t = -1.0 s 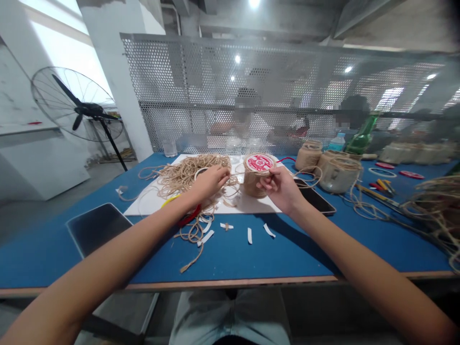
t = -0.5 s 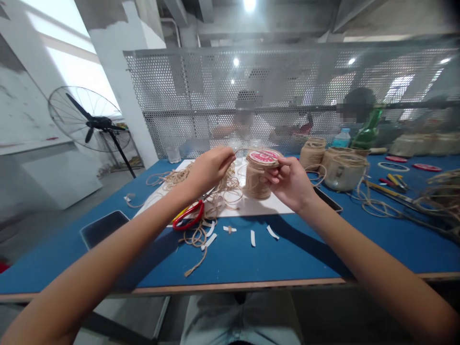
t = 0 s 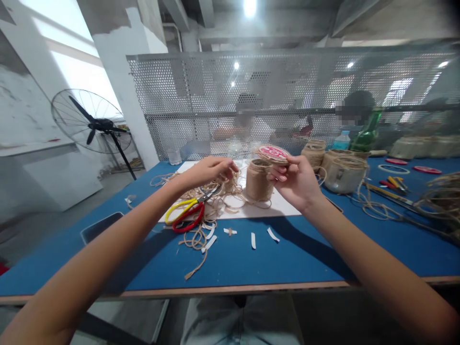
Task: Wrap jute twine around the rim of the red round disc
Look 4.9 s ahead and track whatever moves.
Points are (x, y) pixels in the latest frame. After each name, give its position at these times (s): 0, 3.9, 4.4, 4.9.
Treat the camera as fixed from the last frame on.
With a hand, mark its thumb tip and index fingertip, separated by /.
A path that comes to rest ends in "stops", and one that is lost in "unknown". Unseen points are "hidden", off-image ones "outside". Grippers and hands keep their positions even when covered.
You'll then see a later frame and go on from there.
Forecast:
red round disc: (273, 153) hidden (296, 165) (249, 181)
jute twine strand: (248, 163) hidden (269, 202) (248, 217)
tangled pile of jute twine: (201, 188) hidden (183, 173) (183, 173)

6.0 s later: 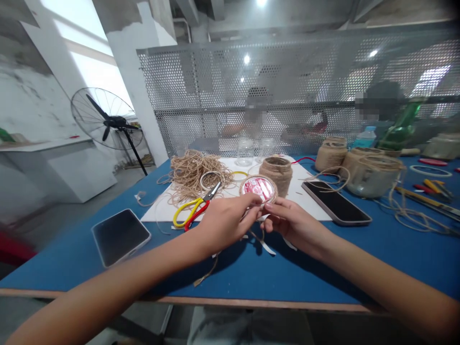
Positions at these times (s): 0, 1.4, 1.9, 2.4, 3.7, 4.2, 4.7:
red round disc: (258, 191) (252, 217) (256, 221) (254, 217) (257, 221) (255, 226) (252, 223)
jute twine strand: (257, 233) (248, 243) (251, 245) (250, 243) (254, 251) (259, 259) (260, 261)
left hand: (257, 210)/(261, 204) (249, 198)/(255, 199) (255, 201)/(260, 205) (247, 195)/(248, 203) (249, 200)/(246, 210) (253, 205)/(253, 210) (247, 200)/(242, 209)
right hand: (266, 206)/(260, 207) (261, 203)/(259, 214) (264, 202)/(269, 217) (262, 202)/(262, 216) (265, 206)/(257, 208) (262, 209)/(256, 212) (262, 210)/(256, 214)

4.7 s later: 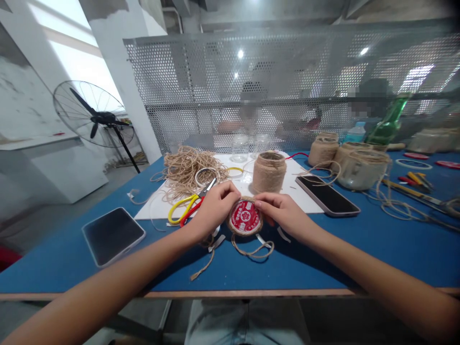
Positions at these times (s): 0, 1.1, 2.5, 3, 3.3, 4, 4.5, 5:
red round disc: (246, 217) (248, 218) (238, 193) (190, 152) (189, 157) (254, 209) (255, 209) (257, 212)
jute twine strand: (254, 253) (260, 260) (265, 193) (249, 179) (240, 195) (255, 191) stops
left hand: (241, 194)/(237, 203) (247, 199)/(247, 198) (229, 180)/(227, 183) (178, 146)/(175, 148) (179, 148)/(179, 150) (251, 194)/(247, 196) (249, 197)/(251, 201) (253, 201)/(248, 206)
right hand: (255, 203)/(250, 208) (257, 204)/(247, 208) (269, 196)/(270, 199) (281, 181)/(285, 199) (279, 194)/(279, 199) (260, 196)/(252, 194) (261, 196)/(252, 197) (262, 195)/(255, 200)

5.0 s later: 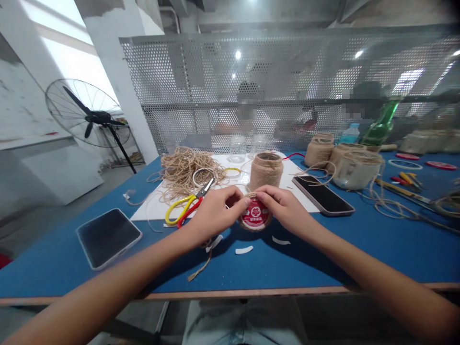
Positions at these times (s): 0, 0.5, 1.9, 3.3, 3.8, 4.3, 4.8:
red round disc: (254, 212) (246, 211) (253, 212) (248, 220) (246, 218) (241, 208) (249, 210)
jute twine strand: (252, 195) (249, 194) (254, 194) (249, 201) (248, 202) (255, 214) (256, 224)
left hand: (250, 201)/(245, 206) (242, 195)/(242, 201) (250, 198)/(248, 201) (245, 204)/(249, 211) (247, 204)/(246, 210) (237, 191)/(237, 201) (242, 195)/(243, 203)
right hand: (259, 195)/(253, 200) (259, 197)/(249, 197) (260, 200)/(254, 199) (254, 207)/(249, 208) (254, 207)/(246, 210) (262, 198)/(254, 201) (259, 198)/(253, 198)

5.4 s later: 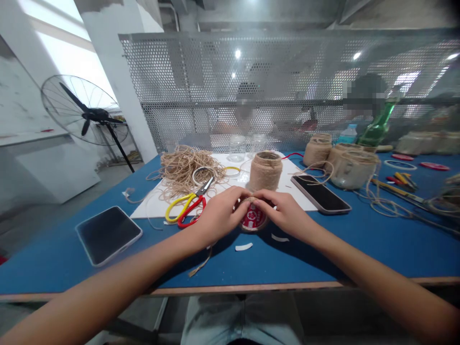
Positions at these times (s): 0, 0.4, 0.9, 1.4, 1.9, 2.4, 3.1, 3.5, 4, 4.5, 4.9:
red round disc: (252, 215) (246, 205) (245, 203) (249, 208) (254, 209) (251, 214) (251, 215) (252, 217) (253, 210) stops
jute twine strand: (254, 198) (261, 223) (262, 228) (268, 227) (269, 229) (268, 230) (269, 232) (270, 232) (270, 226) (283, 238) (278, 236)
left hand: (250, 203)/(253, 199) (241, 195)/(244, 194) (238, 191)/(239, 188) (244, 195)/(246, 194) (246, 198)/(250, 197) (252, 201)/(253, 199) (248, 201)/(247, 200) (248, 200)/(248, 202) (244, 197)/(243, 198) stops
right hand: (256, 203)/(249, 204) (261, 198)/(254, 198) (264, 195)/(256, 192) (261, 196)/(253, 188) (259, 199)/(255, 195) (255, 202)/(248, 200) (256, 201)/(251, 203) (258, 201)/(249, 204) (268, 193)/(259, 190) (266, 197)/(260, 192) (259, 199)/(255, 194)

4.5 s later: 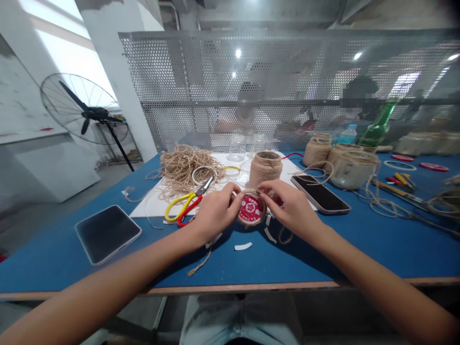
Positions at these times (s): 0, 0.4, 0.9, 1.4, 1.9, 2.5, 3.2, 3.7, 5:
red round disc: (250, 208) (253, 209) (259, 215) (253, 217) (252, 213) (250, 214) (245, 205) (243, 200) (258, 213)
jute twine strand: (282, 238) (277, 236) (277, 238) (277, 240) (270, 234) (274, 236) (254, 226) (254, 224) (255, 197)
left hand: (243, 196)/(240, 196) (244, 198)/(242, 197) (247, 201)/(241, 206) (249, 204)/(249, 205) (247, 201)/(245, 202) (248, 199)/(249, 201) (239, 191)/(239, 193) (237, 187)/(237, 188) (251, 203)/(253, 196)
right hand: (266, 196)/(260, 191) (259, 198)/(255, 194) (260, 198)/(257, 199) (257, 201)/(251, 203) (260, 199)/(254, 203) (258, 200)/(249, 203) (264, 197)/(259, 194) (263, 205)/(266, 212) (261, 203)/(256, 196)

